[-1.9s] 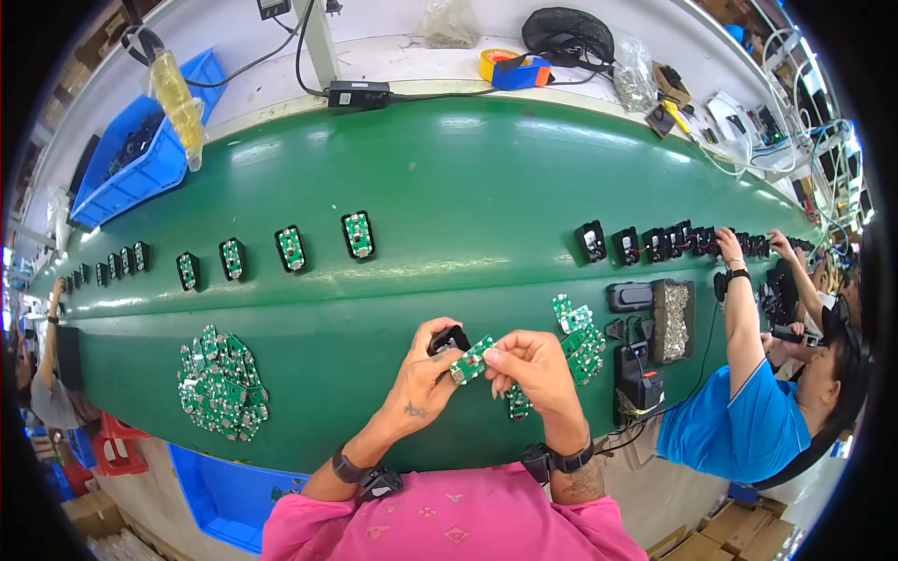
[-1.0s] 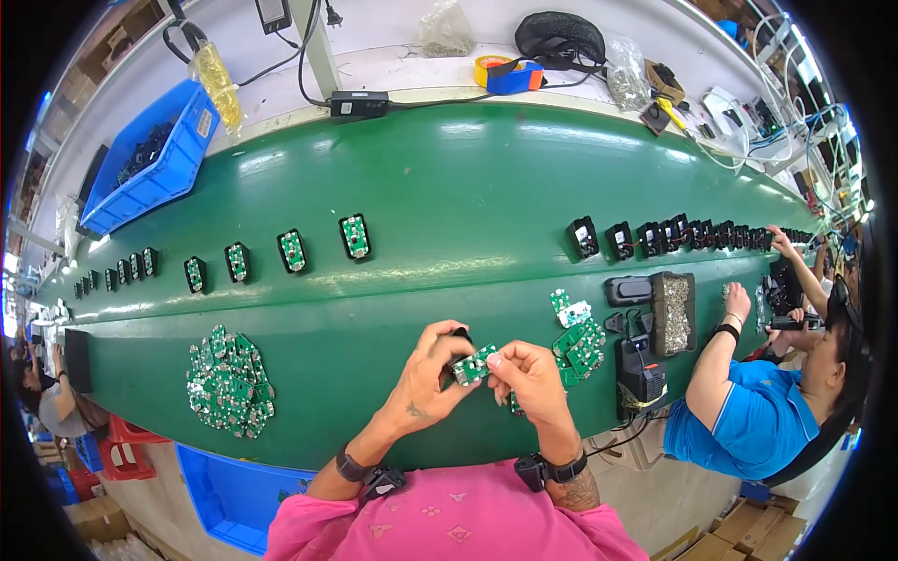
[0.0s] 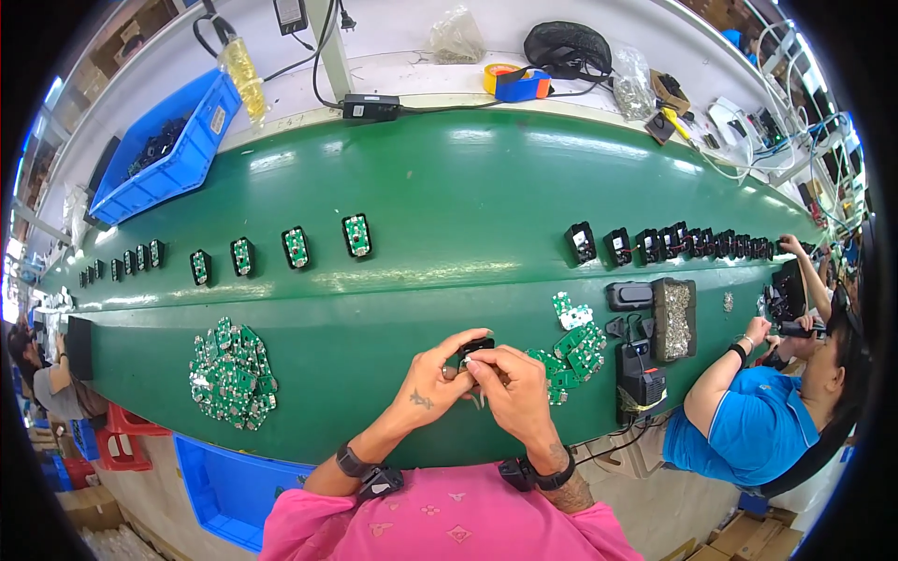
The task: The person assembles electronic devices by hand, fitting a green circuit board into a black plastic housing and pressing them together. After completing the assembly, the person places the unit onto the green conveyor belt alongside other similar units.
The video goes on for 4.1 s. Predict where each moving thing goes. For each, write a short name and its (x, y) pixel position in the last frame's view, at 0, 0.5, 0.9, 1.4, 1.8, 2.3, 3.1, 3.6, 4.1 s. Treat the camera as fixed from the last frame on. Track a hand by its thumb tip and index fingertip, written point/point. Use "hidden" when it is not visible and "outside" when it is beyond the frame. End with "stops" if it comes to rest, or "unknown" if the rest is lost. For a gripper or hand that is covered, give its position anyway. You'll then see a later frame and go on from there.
black plastic housing: (476, 352) (467, 347) (455, 356) (423, 349) (374, 341) (363, 374) (454, 369) (461, 374) (469, 369)
green circuit board: (473, 362) (471, 361) (462, 368) (430, 359) (387, 348) (381, 374) (449, 385) (461, 375) (469, 369)
left hand: (474, 369)/(482, 332) (460, 372)/(477, 331) (454, 381)/(478, 339) (441, 378)/(458, 339) (429, 354)/(427, 314) (433, 377)/(440, 328) (457, 373)/(476, 333) (463, 361)/(473, 339) (466, 355)/(474, 333)
right hand: (477, 363)/(473, 356) (488, 372)/(490, 371) (481, 379)/(485, 379) (465, 374)/(468, 375) (457, 352)/(465, 353) (470, 349)/(470, 349) (480, 376)/(492, 385) (485, 363)/(494, 349) (481, 363)/(488, 330)

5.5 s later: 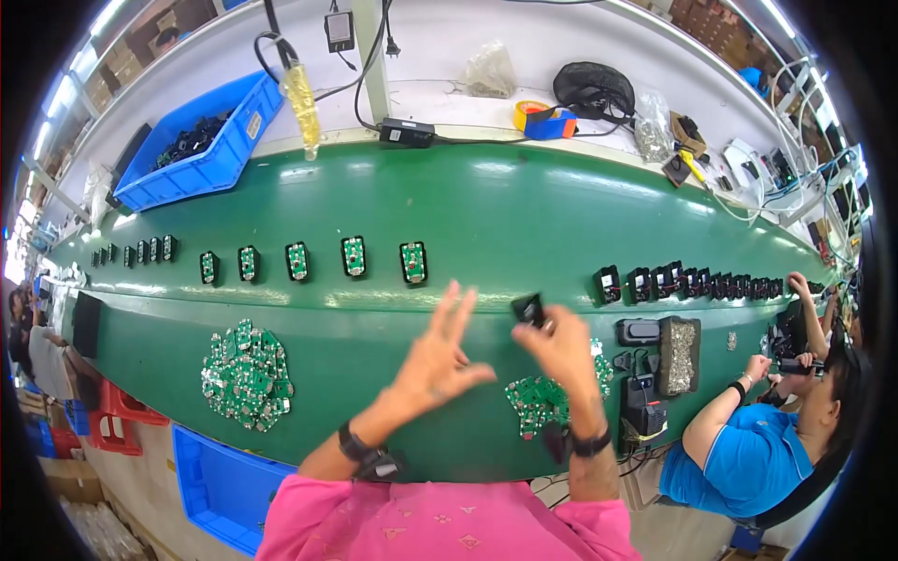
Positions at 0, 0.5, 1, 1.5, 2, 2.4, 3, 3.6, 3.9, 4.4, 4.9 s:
black plastic housing: (529, 311) (446, 379) (477, 405) (496, 427) (493, 400) (505, 392) (505, 376) (511, 386) (508, 384) (496, 374) (497, 379)
green circuit board: hidden (546, 393) (542, 392) (518, 385) (503, 397) (507, 397) (506, 384) (508, 401) (516, 397) (504, 385) (509, 394)
left hand: (490, 365)/(466, 293) (455, 401)/(455, 357) (481, 399)/(486, 415) (511, 405)/(512, 430) (507, 413)/(515, 377) (496, 404)/(511, 363) (497, 393)/(509, 353) (493, 413)/(523, 373) (490, 417)/(523, 378) (491, 401)/(499, 357) (490, 407)/(504, 361)
right hand: (519, 334)/(538, 324) (545, 399)/(561, 380) (542, 402)/(552, 393) (536, 397)/(536, 384) (519, 416)/(517, 402) (531, 405)/(527, 392) (518, 402)/(517, 398) (515, 416)/(519, 417) (516, 413)/(521, 415) (517, 394)/(519, 393) (507, 402)/(511, 410)

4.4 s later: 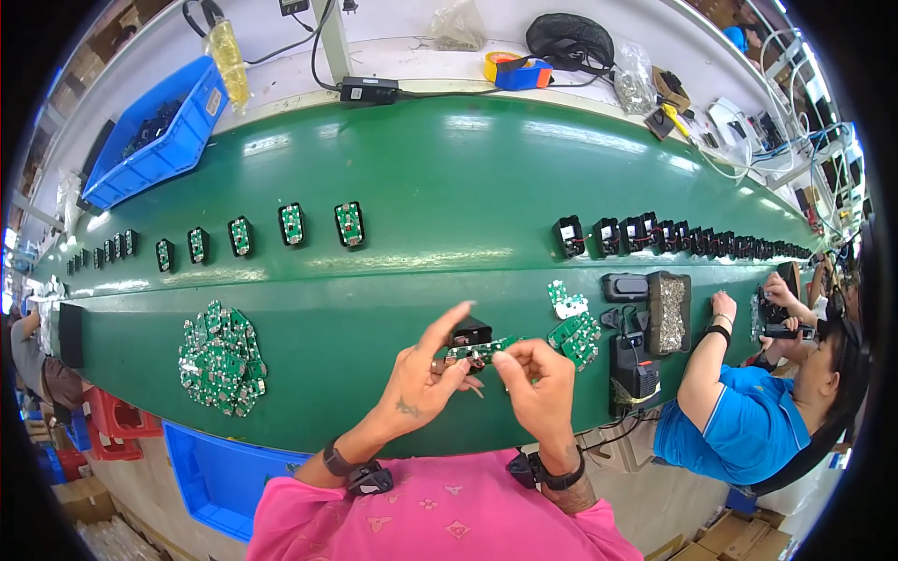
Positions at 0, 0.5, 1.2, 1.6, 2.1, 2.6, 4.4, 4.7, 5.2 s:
black plastic housing: (470, 339) (458, 352) (482, 353) (485, 354) (468, 348) (405, 297) (368, 217) stops
green circuit board: (480, 351) (482, 364) (479, 353) (480, 351) (467, 347) (412, 296) (368, 216) stops
black plastic housing: (568, 236) (568, 236) (568, 236) (568, 236) (568, 236) (568, 236) (468, 335) (456, 344) (470, 350)
left hand: (467, 369)/(473, 321) (467, 374)/(479, 324) (462, 362)/(479, 326) (468, 340)/(472, 316) (457, 336)/(462, 313) (414, 291)/(415, 263) (453, 381)/(460, 345) (462, 363)/(472, 365) (454, 353)/(467, 350)
right hand: (496, 359)/(498, 358) (486, 369)/(490, 377) (483, 358)/(490, 368) (478, 345)/(490, 309) (469, 339)/(473, 308) (432, 288)/(434, 266) (509, 375)/(525, 355) (522, 377)/(534, 369) (503, 396)/(525, 382)

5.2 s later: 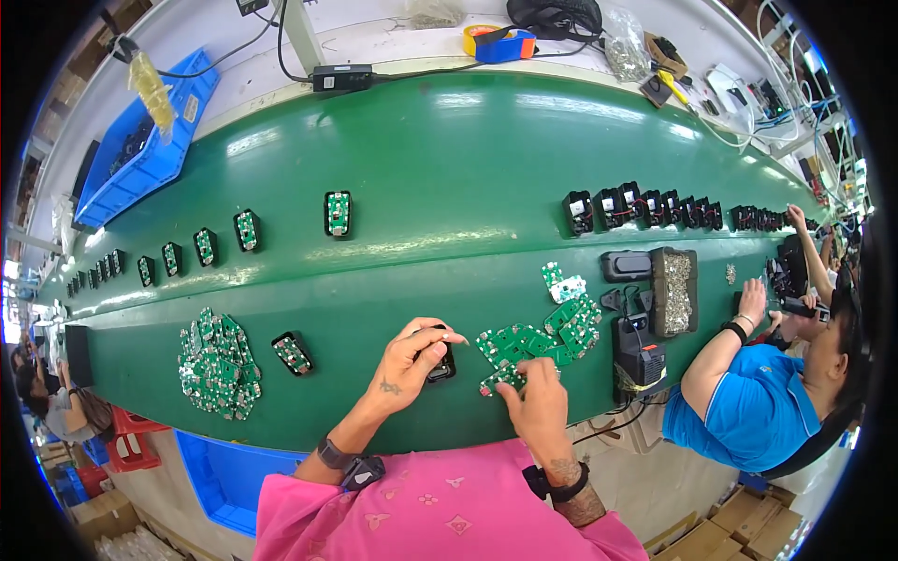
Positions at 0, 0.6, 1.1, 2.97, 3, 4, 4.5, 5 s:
black plastic housing: (436, 356) (454, 366) (462, 354) (453, 358) (452, 358) (454, 336) (446, 332) (446, 340)
green circuit board: (502, 379) (470, 364) (469, 365) (463, 362) (462, 362) (448, 348) (443, 359) (446, 343)
left hand: (444, 346)/(458, 342) (460, 368)/(473, 362) (471, 393)/(465, 319) (460, 377)/(475, 329) (460, 376)/(476, 328) (448, 357)/(440, 317) (432, 343)/(434, 313) (442, 346)/(449, 307)
right hand: (502, 386)/(524, 371) (485, 365)/(489, 350) (480, 368)/(489, 346) (479, 373)/(486, 376) (480, 371)/(487, 374) (453, 347)/(449, 352) (443, 356)/(453, 366) (464, 342)/(474, 360)

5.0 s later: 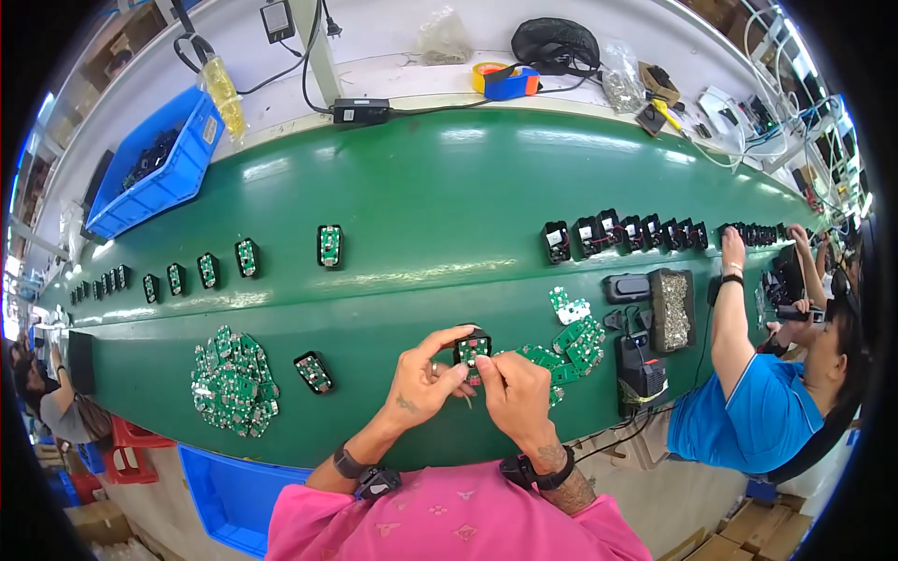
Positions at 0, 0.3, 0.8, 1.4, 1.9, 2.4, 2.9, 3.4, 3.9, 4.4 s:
black plastic housing: (473, 352) (470, 360) (442, 312) (384, 242) stops
green circuit board: (473, 355) (470, 360) (442, 312) (384, 242) stops
black plastic housing: (557, 241) (557, 241) (557, 241) (505, 288) (457, 383) (460, 374) (468, 366) (471, 368) (480, 367) (488, 363)
green circuit board: hidden hidden hidden hidden hidden (527, 358) (527, 389) (498, 385) (489, 373) (485, 366)
left hand: (462, 363)/(468, 328) (463, 350)/(468, 331) (431, 298)/(436, 284) (466, 331)/(433, 270) (462, 414)/(469, 381) (475, 390)/(473, 388) (481, 379)/(483, 373) (481, 390)/(485, 383) (491, 400)/(482, 353) (482, 379)/(484, 336)
right hand: (482, 359)/(491, 376) (480, 353)/(483, 336) (485, 325)/(493, 304) (492, 314)/(513, 299) (495, 398)/(503, 394) (524, 370)/(533, 338) (518, 397)/(507, 383) (509, 382)/(511, 390) (497, 375)/(503, 363) (502, 366)/(511, 353)

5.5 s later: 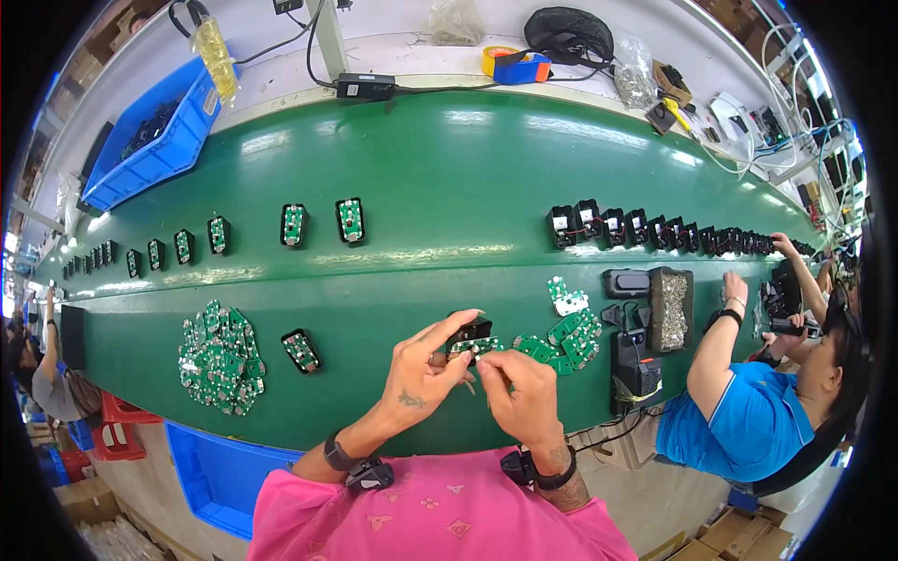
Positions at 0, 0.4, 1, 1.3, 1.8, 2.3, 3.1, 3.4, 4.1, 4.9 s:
black plastic housing: (470, 337) (472, 344) (460, 341) (464, 341) (449, 330) (458, 337) (460, 339) (460, 339) (407, 243) (370, 214)
green circuit board: (476, 348) (478, 356) (471, 348) (475, 349) (456, 340) (465, 346) (460, 342) (460, 339) (407, 243) (370, 213)
black plastic housing: (563, 226) (563, 226) (563, 226) (563, 226) (563, 226) (563, 226) (563, 226) (563, 226) (563, 226) (510, 223)
left hand: (466, 359)/(473, 315) (464, 369)/(484, 329) (459, 357)/(474, 321) (459, 361)/(474, 324) (449, 357)/(451, 312) (458, 365)/(467, 324) (451, 340)/(456, 314) (451, 331)/(453, 310) (397, 235)/(400, 222) (483, 252)/(466, 203)
right hand: (487, 361)/(489, 356) (486, 369)/(488, 367) (478, 357)/(481, 354) (476, 359)/(476, 361) (484, 343)/(483, 343) (471, 357)/(472, 367) (469, 342)/(474, 330) (472, 336)/(475, 301) (498, 273)/(518, 262) (511, 255)/(535, 252)

